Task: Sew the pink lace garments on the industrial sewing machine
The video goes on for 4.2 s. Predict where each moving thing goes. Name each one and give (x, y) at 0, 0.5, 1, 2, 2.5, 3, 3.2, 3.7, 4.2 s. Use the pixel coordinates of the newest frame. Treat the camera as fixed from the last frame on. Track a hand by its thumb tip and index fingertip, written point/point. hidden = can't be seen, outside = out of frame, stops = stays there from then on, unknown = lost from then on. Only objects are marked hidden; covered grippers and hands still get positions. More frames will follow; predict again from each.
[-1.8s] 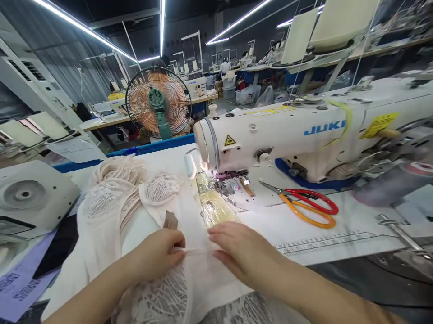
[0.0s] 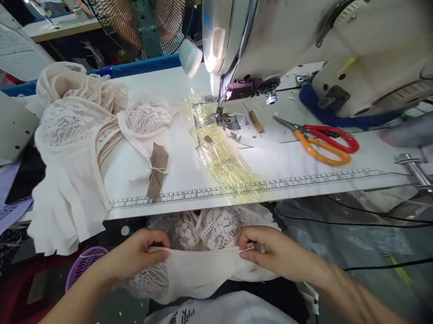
pale pink lace bra panel: (186, 274) (194, 265) (187, 276) (165, 135) (172, 183) (171, 181) (171, 182) (162, 192) outside
right hand: (243, 252)/(245, 256) (243, 239)/(239, 233) (257, 245)/(250, 241) (298, 121)/(281, 131) (258, 200)/(245, 200) (265, 205)/(260, 201) (261, 205)/(250, 207) (279, 223)/(267, 220) (309, 298)/(317, 316)

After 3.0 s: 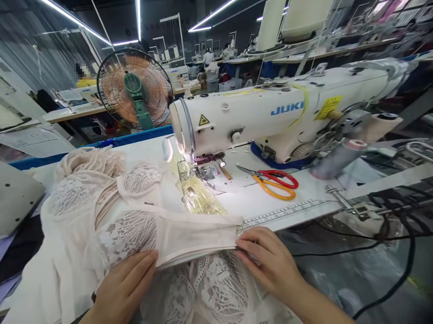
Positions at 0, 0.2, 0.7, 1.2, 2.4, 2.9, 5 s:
pale pink lace bra panel: (162, 236) (163, 237) (154, 249) outside outside outside outside
left hand: (143, 276)/(158, 267) (145, 275)/(158, 268) (124, 295)/(140, 277) outside outside outside (187, 317)/outside
right hand: (242, 249)/(236, 246) (238, 250)/(230, 254) (250, 265)/(239, 264) outside outside (249, 299)/(252, 311) (274, 289)/(280, 296)

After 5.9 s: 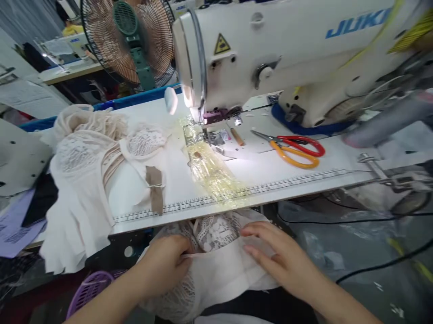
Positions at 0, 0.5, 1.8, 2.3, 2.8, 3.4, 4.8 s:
pale pink lace bra panel: (206, 279) (185, 305) (162, 314) (158, 322) (202, 283) (206, 276) (193, 283)
left hand: (184, 259)/(188, 264) (184, 279)/(183, 285) (146, 287)/(145, 292) (156, 300)/(153, 294) (193, 268)/(195, 256) (195, 262)/(189, 259) (174, 248)/(170, 255)
right hand: (245, 244)/(239, 235) (195, 288)/(198, 284) unknown

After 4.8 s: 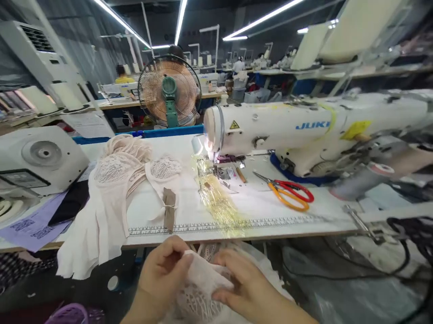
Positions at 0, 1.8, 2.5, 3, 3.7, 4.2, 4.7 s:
pale pink lace bra panel: (203, 293) (191, 282) (204, 279) (242, 267) (183, 188) (197, 213) (194, 213)
left hand: (193, 253)/(188, 261) (171, 248)/(168, 251) (149, 234)/(145, 236) unknown
right hand: (213, 295)/(215, 276) (218, 280)/(220, 287) (261, 266)/(253, 273) (273, 252)/(266, 247) (273, 185)/(268, 187) (269, 230)/(256, 225) (270, 240)/(261, 229)

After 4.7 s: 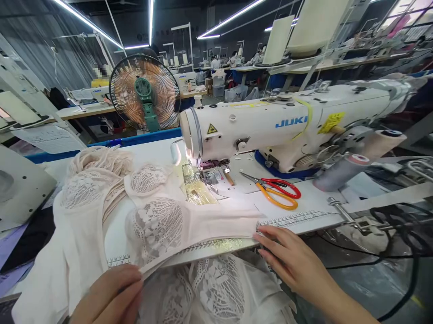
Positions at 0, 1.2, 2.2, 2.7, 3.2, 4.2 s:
pale pink lace bra panel: (183, 229) (185, 232) (185, 228) (183, 238) (194, 249) (198, 257)
right hand: (264, 250)/(254, 239) (233, 256)/(221, 254) (259, 247)/(250, 246) (264, 242)/(255, 241) (238, 254)/(232, 249) (209, 239)/(210, 249)

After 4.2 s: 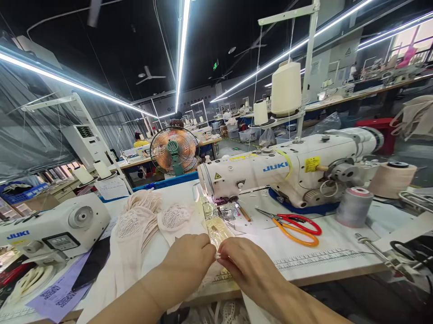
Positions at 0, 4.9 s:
pale pink lace bra panel: (216, 270) (195, 281)
left hand: (207, 254)/(206, 261) (188, 261)/(186, 255)

